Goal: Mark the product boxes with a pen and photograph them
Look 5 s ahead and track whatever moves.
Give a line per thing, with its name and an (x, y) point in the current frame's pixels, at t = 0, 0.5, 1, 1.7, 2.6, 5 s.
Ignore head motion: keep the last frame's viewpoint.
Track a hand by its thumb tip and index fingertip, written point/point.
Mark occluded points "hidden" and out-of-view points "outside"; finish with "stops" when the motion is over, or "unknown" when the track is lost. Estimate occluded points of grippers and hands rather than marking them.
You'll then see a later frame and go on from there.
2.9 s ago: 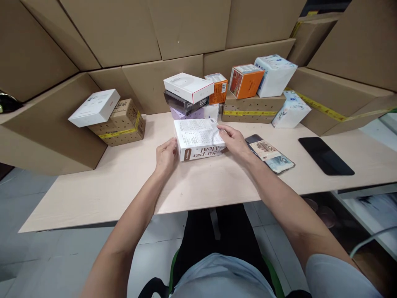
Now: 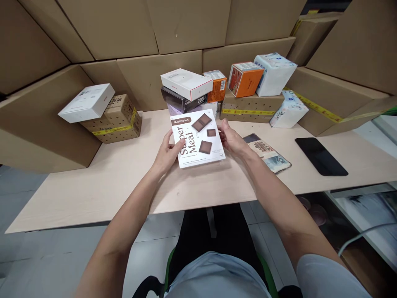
white Super Meal box: (197, 139) (199, 147) (195, 143) (191, 142) (195, 143) (175, 142)
black pen: hidden (226, 131) (231, 128) (226, 125) (242, 118) hidden
smartphone in patterned case: (268, 154) (268, 154) (268, 154) (268, 154) (268, 154) (200, 158)
left hand: (185, 139)/(176, 129) (178, 138)/(174, 132) (210, 163)/(211, 155) (204, 160)/(210, 156) (204, 159)/(209, 156) unknown
right hand: (225, 117)/(205, 130) (227, 125)/(227, 130) (228, 130)/(229, 133) (208, 133)/(208, 136) (225, 120)/(223, 124) (208, 144)/(180, 147)

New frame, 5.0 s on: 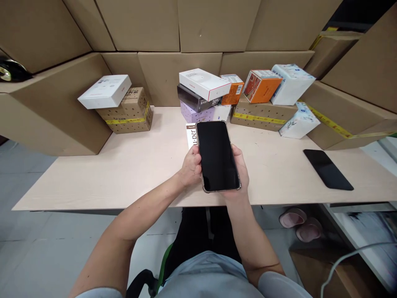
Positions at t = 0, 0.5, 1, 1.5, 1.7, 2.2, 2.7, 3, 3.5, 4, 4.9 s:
white Super Meal box: (194, 137) (194, 137) (194, 137) (208, 143) (209, 143) (189, 145) (167, 121) (166, 114) stops
black pen: hidden hidden hidden hidden hidden (230, 140) (230, 140) (229, 136) (230, 138) (255, 122) (239, 134)
smartphone in patterned case: (218, 156) (218, 157) (234, 151) (268, 150) (266, 150) (273, 155) stops
flat white power bank box: (105, 91) (105, 91) (105, 91) (105, 91) (105, 91) (105, 91) (105, 91) (105, 91) (124, 95) (212, 153) (216, 150)
right hand: (226, 143)/(198, 143) (226, 145)/(200, 141) (245, 139)/(219, 136) (261, 152)/(267, 144) (260, 153)/(265, 147) (211, 153)/(204, 154) (212, 144)/(207, 141) (226, 136)/(226, 135) (231, 142)/(230, 143) (246, 120)/(248, 124) (229, 128)/(226, 130)

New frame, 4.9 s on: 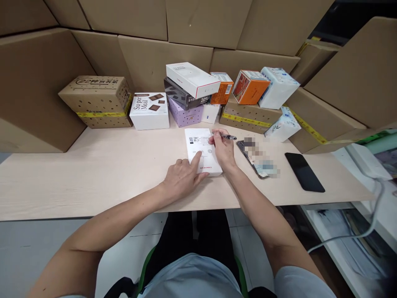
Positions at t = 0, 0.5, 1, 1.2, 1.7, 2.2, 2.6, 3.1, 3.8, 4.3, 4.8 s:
black pen: (225, 137) (221, 140) (225, 138) (230, 136) (216, 138) (215, 137) (212, 138) (211, 137) (217, 137) (213, 144) (214, 148)
flat white power bank box: (202, 151) (192, 138) (199, 151) (200, 151) (197, 152) stops
left hand: (205, 172)/(198, 153) (197, 160)/(206, 152) (213, 177)/(220, 174) (214, 179)/(219, 175) (218, 190)/(216, 185) (214, 184)/(216, 182) (214, 184)/(215, 182) (214, 183)/(215, 182) (212, 183)/(214, 182) stops
right hand: (216, 129)/(213, 131) (208, 131)/(205, 133) (214, 128)/(212, 131) (222, 124)/(215, 127) (204, 133)/(203, 139) (199, 139)/(200, 143) (197, 142)/(198, 147) (197, 142)/(198, 149) (213, 145)/(218, 148) (211, 149)/(217, 153) (244, 158)/(255, 153)

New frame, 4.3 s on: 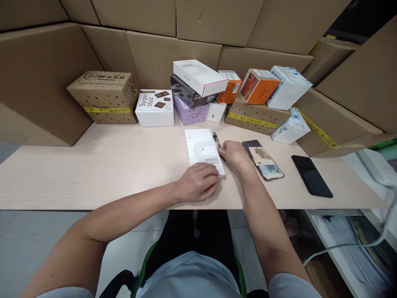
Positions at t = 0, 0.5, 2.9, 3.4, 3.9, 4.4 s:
smartphone in patterned case: (263, 160) (258, 155) (214, 153) (240, 137) (252, 148) (257, 153)
flat white power bank box: (203, 151) (202, 152) (191, 148) (191, 148) (188, 145) (166, 139)
right hand: (215, 148)/(221, 152) (248, 158)/(260, 153) (221, 140)/(196, 146) (243, 130)/(235, 130) (244, 149)/(253, 145) (218, 151)/(219, 147)

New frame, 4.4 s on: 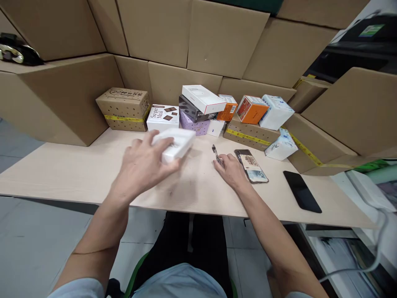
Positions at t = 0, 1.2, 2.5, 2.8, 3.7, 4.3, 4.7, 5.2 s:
flat white power bank box: (174, 144) (166, 107) stops
dotted brown carton with yellow tape: (125, 110) (125, 109) (135, 139) (181, 146) (199, 145) (199, 145) stops
left hand: (177, 158)/(173, 139) (132, 111)/(121, 96) (109, 139)/(105, 125) (157, 132)/(156, 132) (168, 136)/(175, 138) (167, 146)/(172, 149) (171, 145)/(169, 150) (171, 158)/(181, 152)
right hand: (216, 160)/(218, 158) (215, 161)/(216, 160) (215, 160)/(216, 160) (213, 145)/(208, 151) unknown

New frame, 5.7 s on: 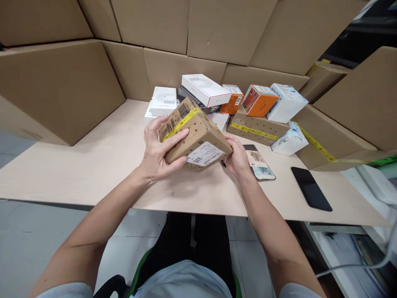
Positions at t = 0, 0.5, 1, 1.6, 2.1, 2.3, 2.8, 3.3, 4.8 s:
black pen: (223, 164) (224, 162) (245, 138) (274, 109) (265, 108) (263, 107) (246, 136) (233, 162) hidden
smartphone in patterned case: (258, 162) (258, 162) (258, 162) (258, 162) (258, 162) (258, 162) (258, 162) (258, 162) (248, 146)
dotted brown carton with yellow tape: (194, 137) (196, 132) (207, 135) (214, 136) (213, 135) (212, 135) (214, 136) (214, 137) (207, 137)
left hand: (189, 161)/(188, 133) (183, 149)/(187, 134) (195, 154)/(204, 138) (204, 152)/(216, 140) stops
right hand: (226, 140)/(225, 138) (223, 151)/(224, 150) (239, 143)/(241, 145) (249, 103)/(246, 111) (236, 108)/(237, 115) (236, 109)/(236, 117) (236, 138)/(238, 143) (229, 153)/(236, 156) (263, 131)/(231, 128)

